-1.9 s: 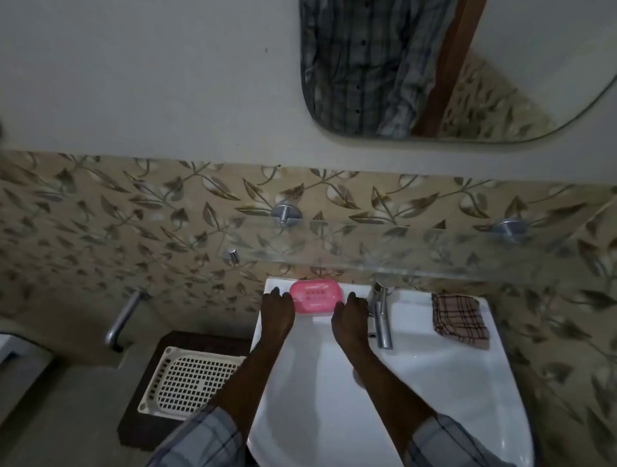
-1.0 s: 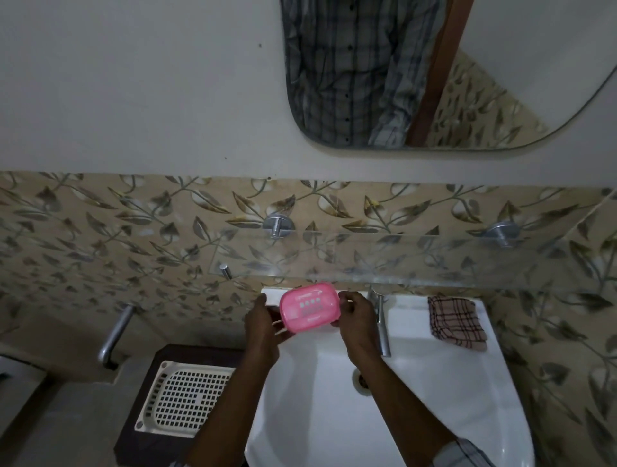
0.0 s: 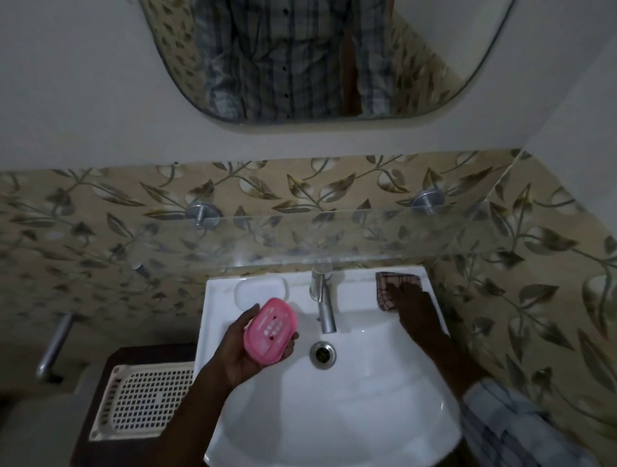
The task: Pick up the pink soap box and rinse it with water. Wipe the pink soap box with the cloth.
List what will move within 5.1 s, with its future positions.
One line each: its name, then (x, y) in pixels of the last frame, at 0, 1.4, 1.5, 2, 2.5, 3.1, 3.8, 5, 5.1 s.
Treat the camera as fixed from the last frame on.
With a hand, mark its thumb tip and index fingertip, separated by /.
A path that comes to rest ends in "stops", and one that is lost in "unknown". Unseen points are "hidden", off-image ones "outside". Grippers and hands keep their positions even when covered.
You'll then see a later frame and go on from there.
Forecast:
pink soap box: (270, 331) (291, 359) (286, 352) (284, 353) (286, 341) (294, 346) (284, 330) (279, 330) (278, 336)
checked cloth: (394, 289) (310, 345) (297, 355) (291, 358) (309, 359) (323, 354) (313, 356) (304, 361) (308, 366)
left hand: (265, 308)/(292, 325) (297, 326)/(316, 340) (295, 324)/(315, 337) (295, 324)/(314, 338) (287, 311)/(303, 319) (291, 318)/(303, 324) (280, 302)/(294, 310) (284, 308)/(297, 320) (282, 309)/(297, 323)
right hand: (400, 298)/(393, 279) (311, 349)/(299, 334) (309, 347)/(297, 330) (309, 348)/(292, 340) (310, 327)/(317, 323) (318, 329)/(331, 323) (300, 339)/(303, 333) (311, 358)/(291, 352) (311, 361)/(290, 354)

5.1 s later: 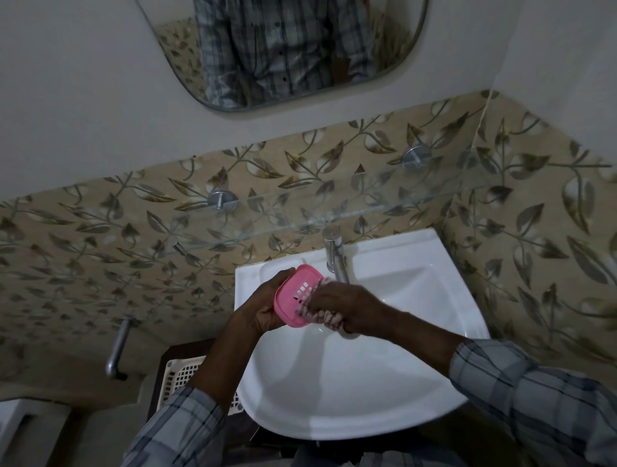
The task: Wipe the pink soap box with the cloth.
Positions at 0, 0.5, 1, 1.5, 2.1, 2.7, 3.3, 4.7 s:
pink soap box: (298, 296) (300, 277) (289, 278) (302, 291) (289, 294) (295, 314) (293, 295) (300, 300)
checked cloth: (325, 312) (300, 301) (308, 291) (320, 281) (308, 296) (329, 304) (305, 318) (314, 285)
left hand: (298, 271)/(314, 285) (290, 265)/(307, 279) (283, 272)/(313, 284) (310, 286)/(274, 270) (290, 289)/(321, 296) (293, 292)/(317, 303) (289, 278)/(307, 288) (287, 279)/(305, 282)
right hand: (327, 308)/(309, 305) (310, 308)/(300, 289) (307, 281)/(303, 283) (297, 272)/(311, 271) (304, 309)/(302, 285) (340, 305)/(318, 296) (314, 321)/(300, 308) (314, 296)/(304, 282)

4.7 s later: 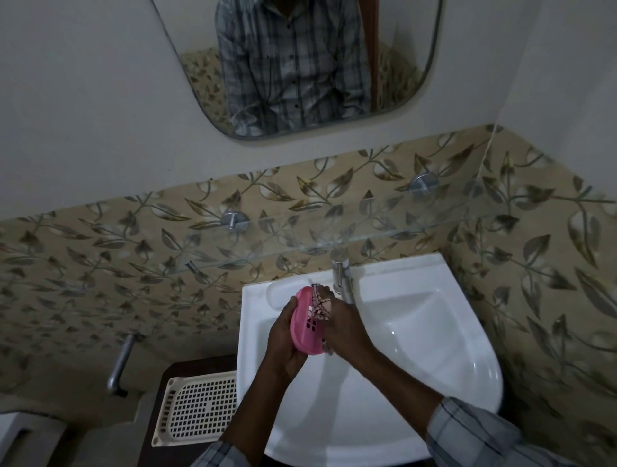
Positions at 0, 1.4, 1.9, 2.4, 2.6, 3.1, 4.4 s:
pink soap box: (307, 322) (313, 321) (288, 315) (305, 311) (305, 313) (292, 324) (297, 320)
checked cloth: (321, 306) (306, 332) (323, 331) (331, 354) (333, 342) (347, 333) (312, 331)
left hand: (295, 300)/(312, 303) (306, 311)/(320, 308) (279, 302)/(293, 304) (281, 303)/(280, 288) (302, 300)/(286, 297) (282, 301)/(305, 312) (294, 306)/(314, 313)
right hand: (321, 318)/(311, 303) (334, 330)/(301, 318) (326, 323)/(316, 317) (321, 330)/(324, 323) (318, 327)/(322, 318) (343, 328)/(343, 316) (320, 348)/(307, 345)

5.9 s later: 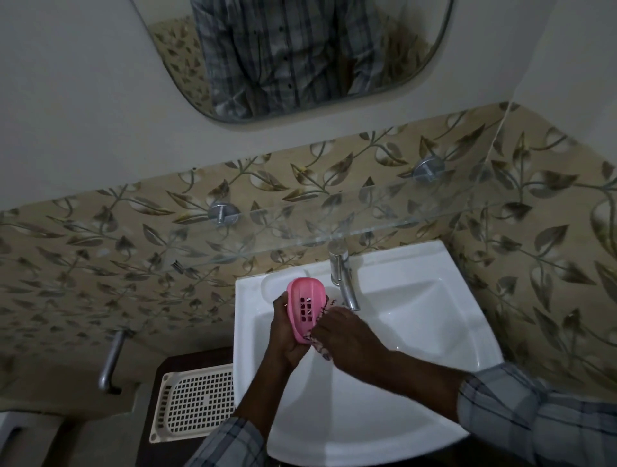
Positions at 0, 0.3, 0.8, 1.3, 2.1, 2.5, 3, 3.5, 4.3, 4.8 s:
pink soap box: (306, 308) (298, 305) (301, 321) (307, 322) (310, 310) (312, 323) (302, 328) (310, 330) (315, 321) (296, 317)
checked cloth: (322, 332) (305, 340) (332, 334) (310, 354) (295, 329) (317, 338) (327, 344) (320, 330) (328, 347) (349, 330)
left hand: (295, 295)/(318, 298) (288, 299)/(315, 296) (288, 294)/(325, 304) (293, 311)/(319, 304) (294, 313)/(312, 296) (297, 314)/(319, 303) (288, 307)/(306, 302) (305, 300)/(319, 312) (303, 311)/(332, 316) (282, 296)/(306, 308)
right hand: (326, 348)/(317, 339) (315, 361)/(311, 324) (339, 331)/(325, 328) (325, 362)/(306, 344) (286, 347)/(290, 320) (321, 340)/(312, 325) (341, 346)/(317, 327) (335, 345)/(309, 315) (342, 355)/(317, 339) (354, 323)/(352, 311)

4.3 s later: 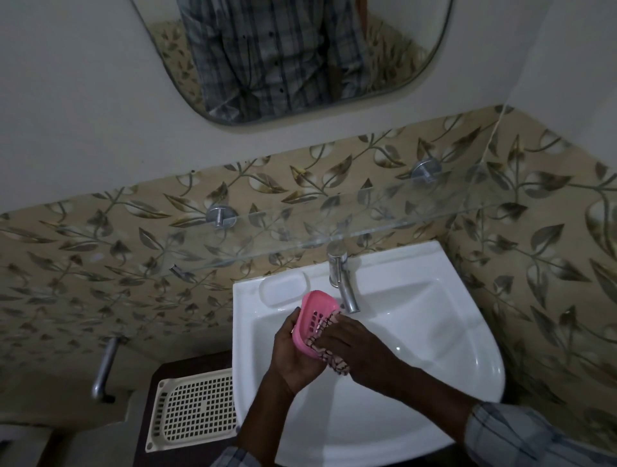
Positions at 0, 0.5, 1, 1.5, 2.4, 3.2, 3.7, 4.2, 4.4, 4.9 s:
pink soap box: (315, 323) (296, 319) (317, 340) (327, 315) (310, 341) (316, 351) (311, 327) (310, 311) (310, 311) (310, 337)
checked cloth: (330, 349) (350, 331) (345, 312) (353, 342) (332, 333) (340, 332) (328, 346) (331, 315) (333, 318) (315, 338)
left hand: (304, 313)/(332, 318) (282, 298)/(306, 310) (297, 315)/(329, 325) (327, 302)/(353, 314) (310, 303)/(336, 317) (317, 309)/(341, 323) (305, 296)/(332, 316) (314, 302)/(303, 290) (319, 301)/(295, 283) (300, 309)/(331, 326)
right hand: (344, 356)/(319, 340) (355, 324)/(353, 312) (350, 311)/(350, 299) (330, 330)/(336, 328) (343, 336)/(327, 325) (338, 338)/(328, 334) (332, 341)/(318, 338) (319, 307)/(315, 298) (310, 305)/(308, 299) (320, 353)/(307, 319)

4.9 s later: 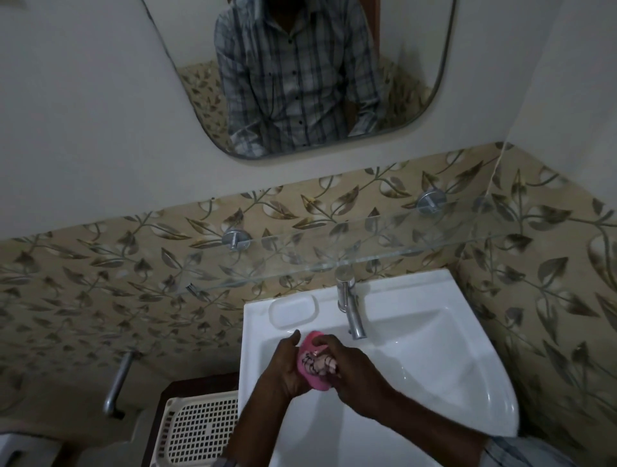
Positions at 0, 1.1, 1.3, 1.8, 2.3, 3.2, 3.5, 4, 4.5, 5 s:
pink soap box: (314, 361) (311, 353) (312, 359) (314, 349) (322, 361) (331, 351) (324, 353) (307, 343) (317, 356) (292, 326)
checked cloth: (319, 362) (325, 370) (328, 347) (317, 359) (332, 326) (339, 329) (327, 333) (327, 322) (318, 313) (323, 344)
left hand: (306, 331)/(336, 350) (310, 330)/(328, 342) (311, 337)/(338, 344) (301, 333)/(323, 340) (326, 346)/(333, 344) (337, 347)/(337, 337) (327, 348)/(330, 343) (308, 344)/(309, 340) (313, 325)/(320, 326) (279, 311)/(281, 302)
right hand: (323, 378)/(312, 342) (336, 364)/(324, 368) (336, 360)/(320, 356) (318, 370)/(319, 363) (325, 340)/(313, 310) (335, 335)/(337, 309) (329, 335)/(318, 315) (327, 325)/(312, 305) (317, 328)/(312, 308) (321, 325)/(312, 317)

